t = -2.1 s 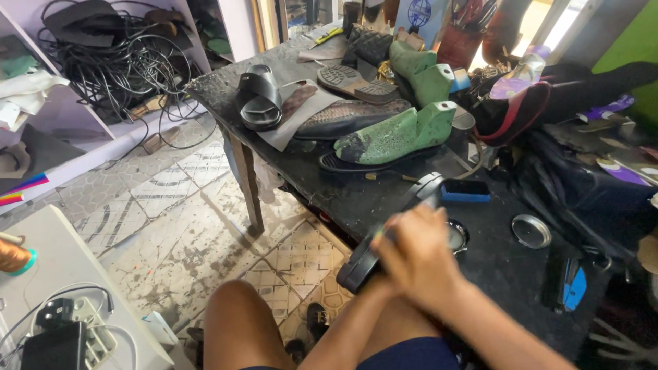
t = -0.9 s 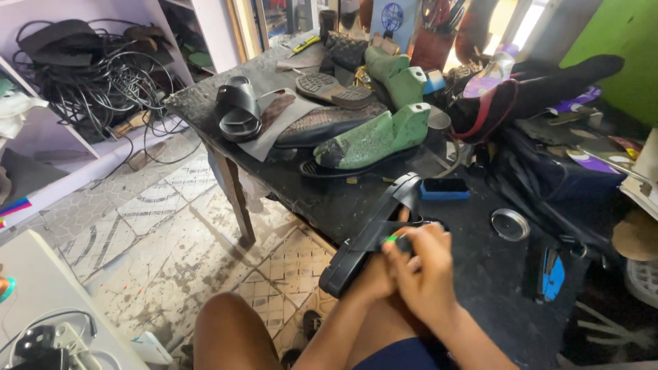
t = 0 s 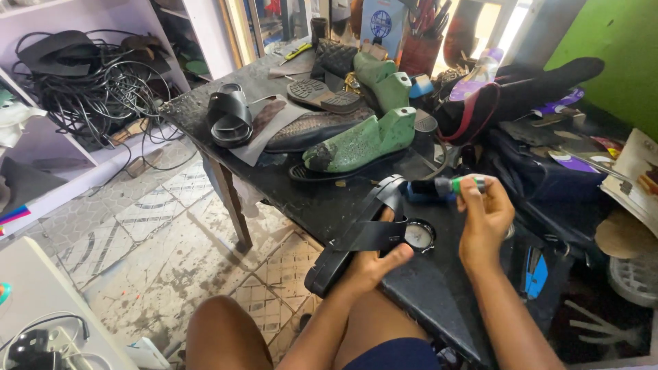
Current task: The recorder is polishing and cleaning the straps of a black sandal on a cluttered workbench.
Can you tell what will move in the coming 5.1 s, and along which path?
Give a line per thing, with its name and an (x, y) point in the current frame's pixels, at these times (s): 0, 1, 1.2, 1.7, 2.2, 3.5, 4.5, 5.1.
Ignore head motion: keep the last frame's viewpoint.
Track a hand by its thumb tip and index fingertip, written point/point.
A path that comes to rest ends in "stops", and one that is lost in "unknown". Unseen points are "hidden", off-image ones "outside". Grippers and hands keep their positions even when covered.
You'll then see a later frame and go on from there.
black cross-strap sandal: (356, 234) (357, 211) (355, 212) (360, 201) (343, 202) (332, 227) (338, 245) (341, 252)
small green-handled polish brush: (458, 185) (409, 199) (388, 221) (379, 233) (372, 219) (388, 197) (399, 192) (382, 196)
left hand: (408, 250)/(388, 211) (335, 203)/(382, 185) (319, 206)/(372, 185) (296, 198)/(356, 183) (289, 199)/(349, 183) (342, 222)/(358, 201) (370, 246)/(374, 242) (403, 265)/(385, 225)
right hand: (467, 181)/(463, 183) (401, 203)/(409, 196) (386, 217)/(394, 210) (374, 226)/(383, 221) (369, 222)/(376, 216) (394, 196)/(400, 185) (404, 189)/(405, 187) (393, 186)/(397, 187)

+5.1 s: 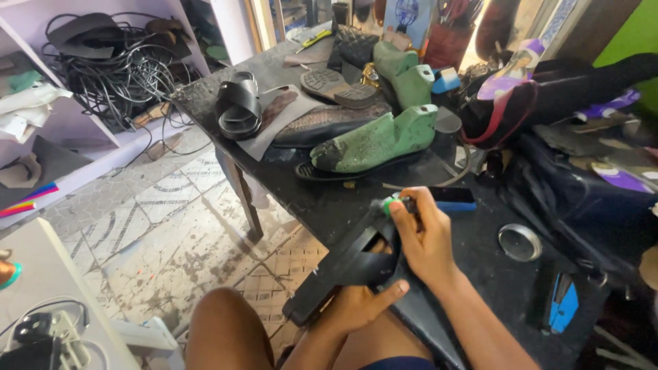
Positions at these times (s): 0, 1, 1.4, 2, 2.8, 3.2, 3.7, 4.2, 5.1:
black cross-strap sandal: (341, 263) (335, 248) (350, 243) (340, 252) (345, 255) (342, 258) (347, 254) (342, 254) (327, 221)
small green-handled polish brush: (391, 206) (310, 272) (298, 299) (378, 219) (416, 194) (413, 197) (430, 200) (438, 233) (471, 187)
left hand: (407, 284)/(392, 236) (398, 284)/(389, 254) (403, 289)/(370, 270) (398, 284)/(394, 248) (406, 289)/(393, 242) (407, 290)/(395, 248) (406, 282)/(386, 238) (401, 279)/(380, 247) (342, 227)/(334, 229)
right hand: (403, 195)/(408, 196) (319, 266)/(326, 257) (303, 297)/(312, 283) (370, 222)/(381, 216) (414, 191)/(421, 191) (417, 191)/(420, 196) (431, 193)/(439, 200) (428, 241)/(442, 230) (485, 176)/(477, 181)

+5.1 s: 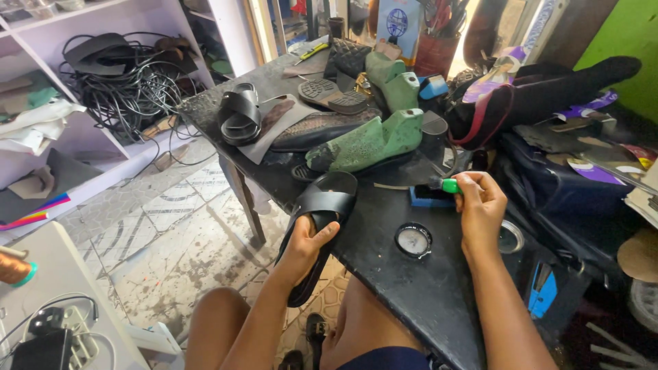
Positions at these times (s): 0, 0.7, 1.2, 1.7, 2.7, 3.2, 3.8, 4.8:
black cross-strap sandal: (319, 219) (333, 222) (331, 222) (309, 260) (272, 285) (275, 282) stops
small green-handled polish brush: (449, 185) (444, 186) (441, 180) (380, 206) (278, 293) (296, 213) (282, 236) (303, 216)
left hand: (332, 224)/(326, 227) (329, 222)/(328, 219) (347, 204)/(357, 168) (321, 224)/(319, 190) (256, 237)/(275, 239) (263, 242)/(279, 245) (278, 242)/(282, 213) (289, 256)/(282, 214)
right hand: (462, 175)/(455, 180) (456, 177)/(451, 182) (453, 175)/(448, 174) (388, 203)/(386, 187) (277, 302)/(276, 291) (293, 219)/(295, 209) (284, 245)/(287, 226) (301, 223)/(305, 215)

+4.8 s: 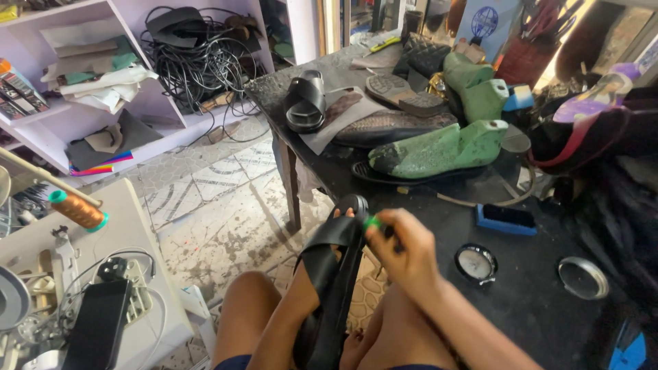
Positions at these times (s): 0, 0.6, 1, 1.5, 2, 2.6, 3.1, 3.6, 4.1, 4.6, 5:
black cross-strap sandal: (331, 280) (337, 283) (336, 284) (335, 289) (334, 286) (325, 252) (313, 218) (300, 218) (302, 232) (301, 237) (298, 240)
small green-handled polish brush: (373, 223) (396, 218) (385, 225) (392, 219) (381, 225) (345, 254) (339, 253) (328, 284) (350, 255) stops
left hand: (349, 259)/(348, 216) (348, 252)/(348, 215) (358, 264)/(362, 220) (358, 264)/(367, 226) (356, 262)/(366, 225) (324, 223)/(322, 191) (300, 191)/(296, 168) (274, 183)/(282, 176) (314, 216)/(309, 214) (329, 232)/(326, 225) (323, 232)/(321, 224)
right hand: (370, 230)/(375, 223) (393, 225)/(399, 211) (381, 231)/(386, 221) (383, 225)/(392, 220) (371, 237)/(379, 232) (342, 263)/(345, 255) (335, 261)/(337, 250) (327, 296)/(329, 277) (346, 264)/(350, 250) stops

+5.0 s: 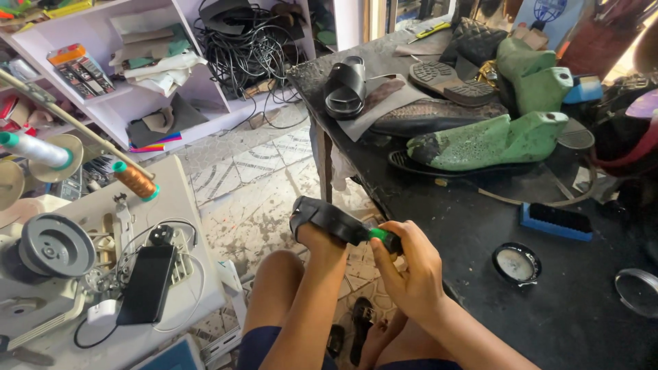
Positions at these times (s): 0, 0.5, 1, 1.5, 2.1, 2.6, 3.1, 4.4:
black cross-strap sandal: (329, 219) (324, 218) (321, 217) (324, 218) (324, 232) (322, 232) (364, 256) (355, 253)
small green-handled polish brush: (378, 235) (362, 228) (365, 236) (358, 240) (393, 203) (377, 237) (451, 185) (371, 265)
left hand: (354, 214)/(352, 206) (331, 256)/(334, 245) (324, 201)/(332, 190) (325, 201)/(334, 190) (337, 206)/(347, 192) (359, 205)/(367, 183) (383, 225)/(382, 186) (363, 226)/(368, 220)
right hand: (375, 240)/(381, 228) (355, 233)/(365, 221) (360, 241)/(365, 228) (358, 248)/(357, 239) (391, 208)/(393, 199) (377, 244)/(373, 237) (454, 186)/(453, 180) (367, 272)/(374, 263)

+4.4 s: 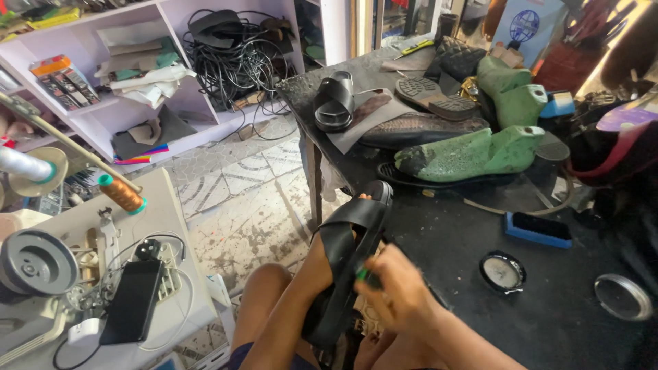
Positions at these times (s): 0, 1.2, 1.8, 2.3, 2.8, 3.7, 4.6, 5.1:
black cross-strap sandal: (347, 262) (349, 281) (347, 262) (362, 270) (370, 282) (409, 244) (445, 222) (437, 224)
small green-handled polish brush: (364, 273) (359, 245) (372, 265) (378, 276) (422, 273) (578, 246) (572, 262) (573, 261)
left hand: (355, 236)/(361, 229) (366, 262)/(372, 240) (371, 242)/(379, 217) (376, 300)/(377, 302) (360, 311)/(358, 309) (399, 246)/(443, 204) (445, 220)/(482, 206) (417, 229)/(439, 227)
right hand: (360, 280)/(367, 271) (354, 258)/(359, 243) (364, 283)/(367, 271) (392, 266)/(399, 259) (427, 271)/(432, 270) (580, 245)/(576, 248) (578, 256)/(582, 261) (578, 257)/(580, 264)

